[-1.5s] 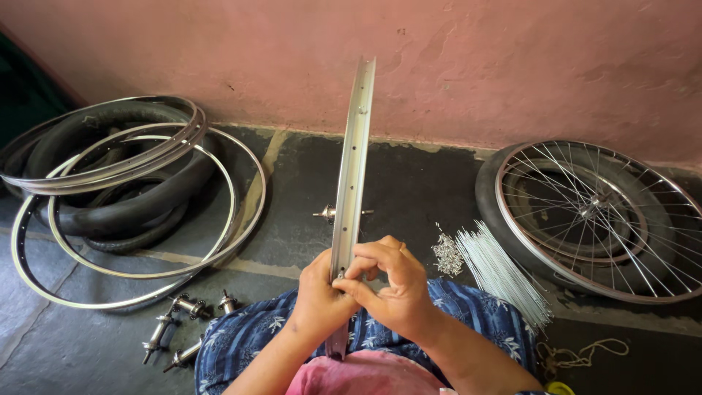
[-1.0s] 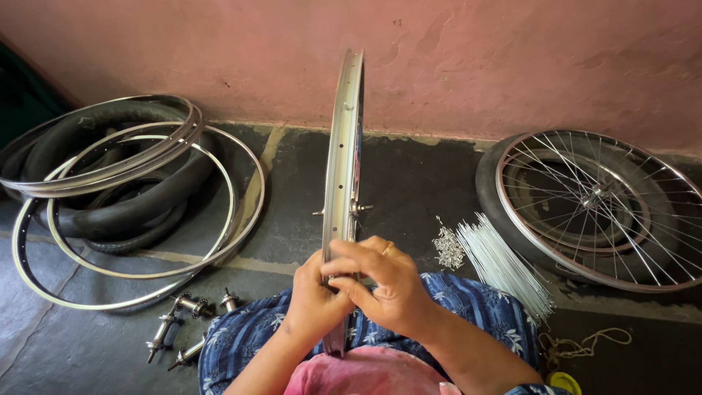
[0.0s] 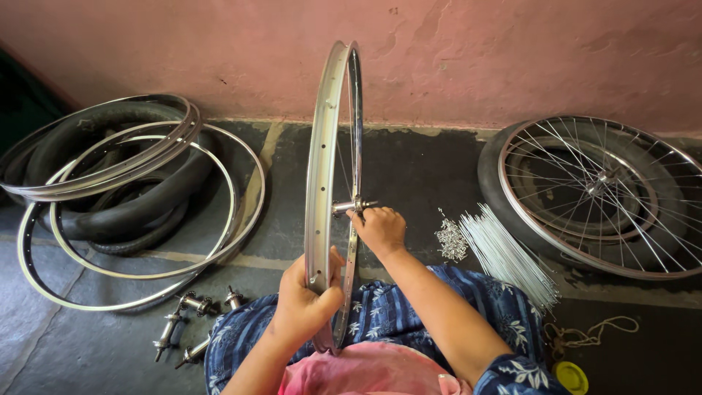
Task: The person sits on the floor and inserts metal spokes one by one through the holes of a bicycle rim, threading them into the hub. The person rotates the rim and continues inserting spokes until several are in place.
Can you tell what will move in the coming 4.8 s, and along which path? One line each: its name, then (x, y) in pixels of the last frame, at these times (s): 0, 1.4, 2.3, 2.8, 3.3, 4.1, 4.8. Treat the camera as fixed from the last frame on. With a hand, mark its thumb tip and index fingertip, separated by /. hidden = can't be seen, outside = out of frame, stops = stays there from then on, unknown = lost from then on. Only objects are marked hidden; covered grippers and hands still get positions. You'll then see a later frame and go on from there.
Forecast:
silver bicycle rim with hub and a few spokes: (331, 193) (349, 193) (347, 193) (344, 192) (336, 180) (347, 181) (354, 188)
small metal spoke nipple: hidden hidden hidden hidden hidden (411, 222) (348, 238)
left hand: (335, 284)/(330, 280) (360, 242)/(354, 216) (361, 242)/(350, 229) (351, 262)/(351, 229) (338, 261)/(339, 235) (354, 256)/(353, 222) (365, 260)/(362, 222)
right hand: (349, 212)/(367, 221) (389, 229)/(382, 235) (361, 204)/(355, 209) (395, 204)/(391, 210) (439, 245)/(433, 242) (410, 213)/(409, 208) (355, 247)/(355, 240)

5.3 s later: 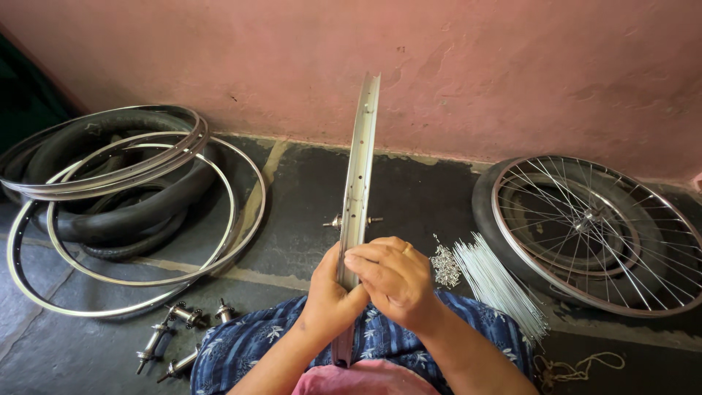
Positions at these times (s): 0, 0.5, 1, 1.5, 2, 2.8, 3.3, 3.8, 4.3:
silver bicycle rim with hub and a few spokes: (355, 208) (359, 210) (370, 212) (372, 212) (368, 212) (368, 212) (364, 211) (358, 212) (338, 199)
small metal spoke nipple: (347, 257) (347, 260) (353, 268) (354, 270) (358, 273) (353, 270) (349, 269) hidden hidden
left hand: (369, 275)/(362, 243) (372, 278)/(367, 251) (373, 284)/(367, 261) (379, 284)/(371, 261) (375, 284)/(372, 255) (374, 285)/(373, 258) (375, 283)/(372, 259) (358, 291)/(344, 243) (330, 312)/(322, 270)
right hand: (358, 270)/(350, 257) (353, 265)/(358, 260) (356, 270)/(365, 258) (363, 270)/(371, 266) (358, 282)/(370, 254) (358, 272)/(367, 248) (353, 270)/(364, 260) (468, 205)/(481, 188) (437, 275)/(435, 273)

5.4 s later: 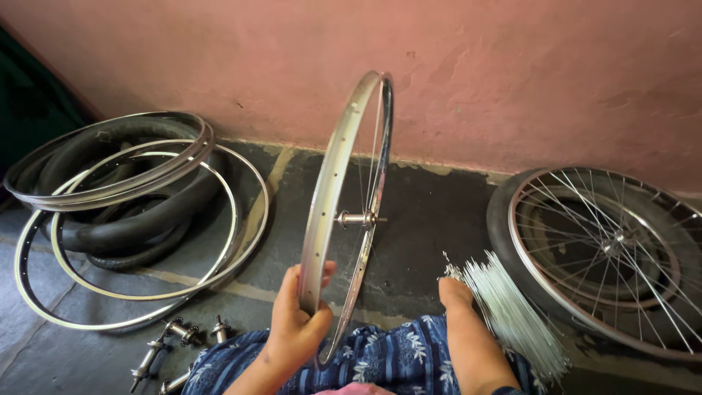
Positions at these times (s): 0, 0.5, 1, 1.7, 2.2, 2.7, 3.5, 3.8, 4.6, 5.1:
silver bicycle rim with hub and a few spokes: (343, 214) (343, 215) (342, 220) (352, 219) (343, 211) (345, 213) (329, 237) (335, 239) (359, 236) (345, 240)
left hand: (323, 307)/(322, 268) (313, 309)/(312, 271) (330, 326)/(325, 286) (338, 335)/(338, 295) (321, 324)/(319, 281) (326, 309)/(321, 265) (338, 313)/(304, 265) (341, 325)/(314, 277) (357, 308)/(347, 279) (343, 313)/(330, 287)
right hand: (446, 283)/(442, 285) (364, 251)/(363, 245) (321, 278)/(354, 242) (342, 237)/(374, 224) (316, 264)/(316, 259) (339, 266)/(342, 261) (358, 229)/(363, 211) (352, 240)/(342, 227) (360, 272)/(361, 260) (331, 291)/(331, 270)

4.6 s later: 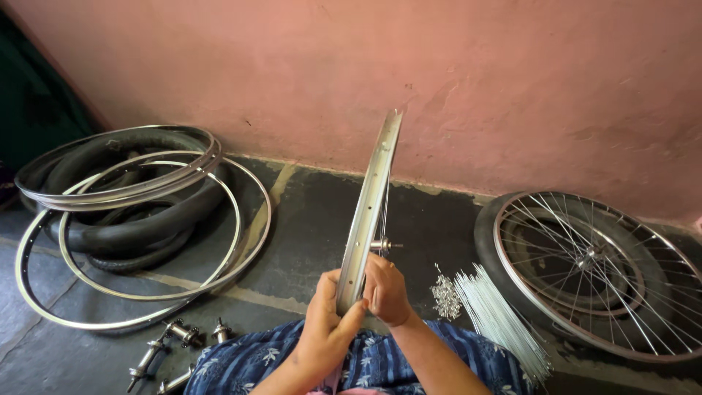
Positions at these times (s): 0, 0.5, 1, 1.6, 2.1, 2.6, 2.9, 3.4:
silver bicycle rim with hub and a few spokes: (364, 236) (351, 239) (361, 235) (376, 240) (372, 239) (370, 238) (353, 234) (349, 225)
left hand: (361, 302)/(353, 275) (349, 306)/(337, 282) (362, 314)/(345, 284) (372, 322)/(363, 284) (363, 322)/(361, 288) (357, 330)/(370, 289) (339, 330)/(344, 293) (335, 318)/(343, 283)
right hand: (363, 271)/(364, 260) (337, 286)/(339, 264) (335, 293)/(343, 267) (346, 290)/(352, 271) (363, 285)/(363, 273) (432, 264)/(435, 250) (440, 299)/(437, 296) (428, 304)/(428, 310)

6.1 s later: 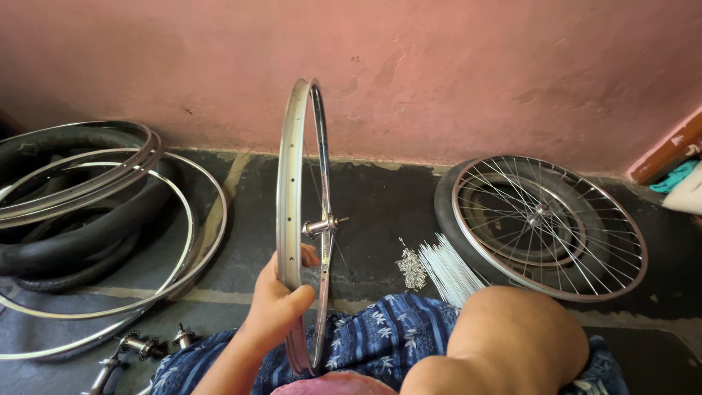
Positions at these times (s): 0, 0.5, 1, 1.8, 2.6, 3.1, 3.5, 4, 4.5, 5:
silver bicycle rim with hub and a few spokes: (302, 223) (301, 222) (305, 220) (337, 223) (340, 225) (331, 227) (337, 227) (351, 225) (332, 225) (327, 225)
left hand: (305, 291)/(310, 266) (304, 292)/(309, 267) (317, 285)/(319, 259) (362, 290)/(376, 288) (356, 273)/(364, 275) (349, 273)/(357, 275) (351, 283)/(355, 286) (359, 278)/(364, 279) (360, 279)/(365, 280) (345, 274)/(349, 276)

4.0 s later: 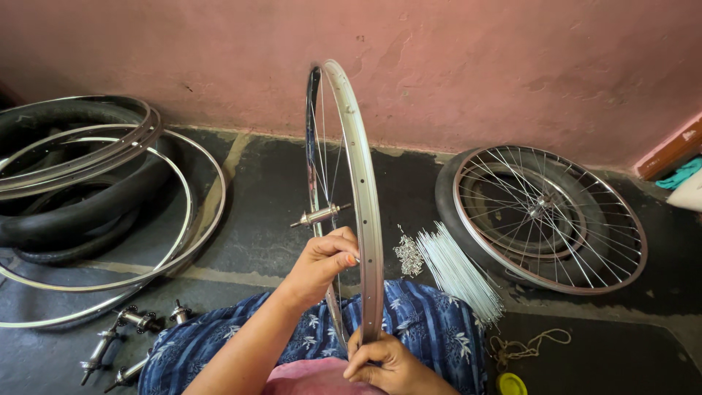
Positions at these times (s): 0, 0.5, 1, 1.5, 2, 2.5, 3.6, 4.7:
silver bicycle rim with hub and a few spokes: (348, 208) (329, 208) (324, 207) (325, 208) (323, 211) (334, 213) (340, 211) (334, 213)
small metal spoke nipple: hidden hidden hidden hidden hidden hidden (386, 271) (372, 276)
left hand: (354, 261)/(359, 262) (355, 262)/(360, 263) (340, 257)/(344, 258) (348, 261)/(353, 263) (343, 263)/(350, 263) (368, 264)/(368, 268) (382, 264)/(380, 266) (365, 268)/(366, 269)
right hand: (350, 382)/(353, 376) (349, 380)/(352, 374) (349, 371)/(351, 365) (349, 373)/(349, 369) (351, 375)/(353, 370) (411, 299)/(414, 285) (389, 277)/(390, 266) (366, 284)/(376, 271)

